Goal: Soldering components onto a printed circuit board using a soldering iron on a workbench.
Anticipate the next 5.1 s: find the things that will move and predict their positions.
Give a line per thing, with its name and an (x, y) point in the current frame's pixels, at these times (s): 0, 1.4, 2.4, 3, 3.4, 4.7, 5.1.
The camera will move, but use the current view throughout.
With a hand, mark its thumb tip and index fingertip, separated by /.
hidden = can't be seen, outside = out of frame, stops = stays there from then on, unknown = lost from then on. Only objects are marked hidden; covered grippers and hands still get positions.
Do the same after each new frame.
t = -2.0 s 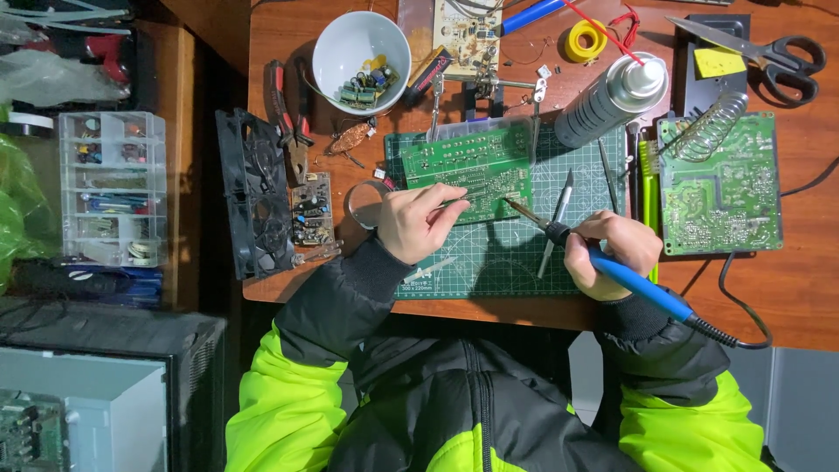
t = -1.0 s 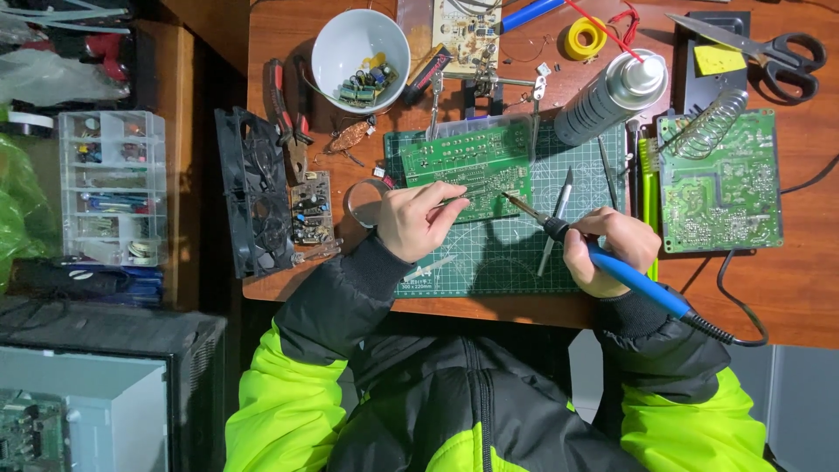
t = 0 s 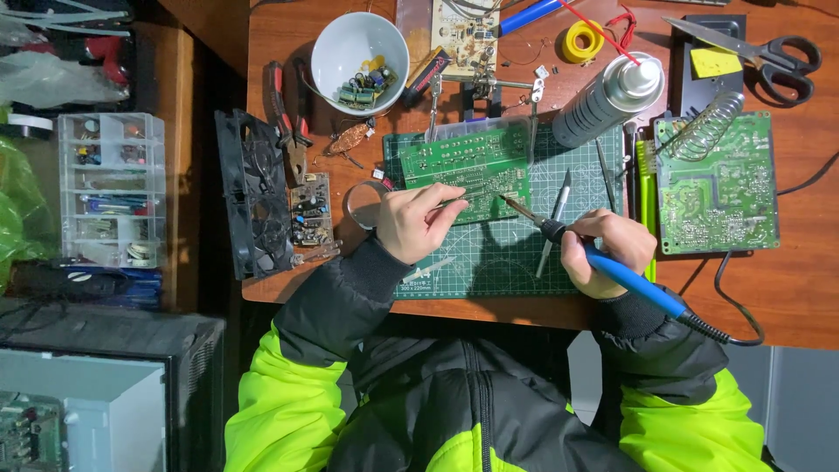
blue-handled soldering iron: (607, 266) (603, 268) (637, 268) (634, 281) (634, 277) (611, 269) (607, 268)
thin metal tweezers: (464, 197) (463, 197) (467, 208) (470, 238) (467, 235) (465, 204) (465, 203)
left hand: (462, 198)/(463, 195) (462, 200)/(462, 196) (466, 208)/(469, 206) (474, 239)/(468, 239) (470, 236)/(465, 236) (462, 207)/(464, 203) (461, 206)/(464, 204)
right hand: (569, 228)/(568, 238) (564, 229)/(564, 242) (602, 224)/(596, 233) (603, 247)/(598, 255) (603, 242)/(599, 253) (574, 229)/(579, 247) (568, 228)/(572, 245)

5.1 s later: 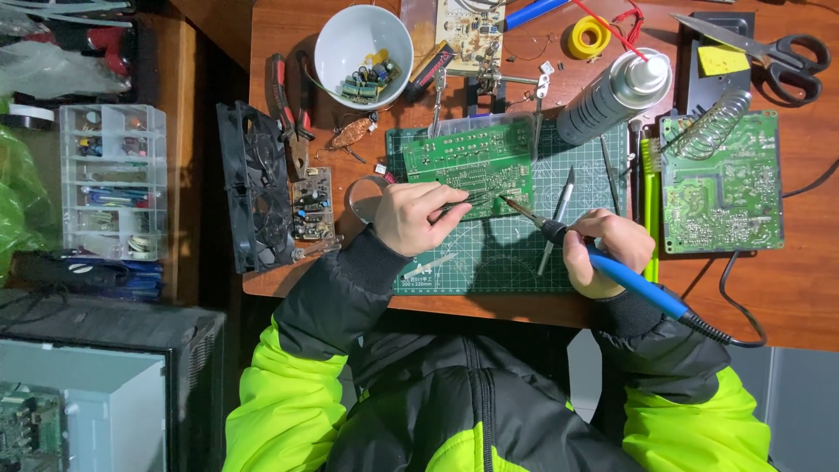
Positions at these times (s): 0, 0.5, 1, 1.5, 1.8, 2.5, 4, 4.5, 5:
blue-handled soldering iron: (610, 266) (602, 269) (597, 270) stops
right hand: (572, 225)/(575, 243) (565, 228)/(567, 241) (559, 231)/(564, 243) stops

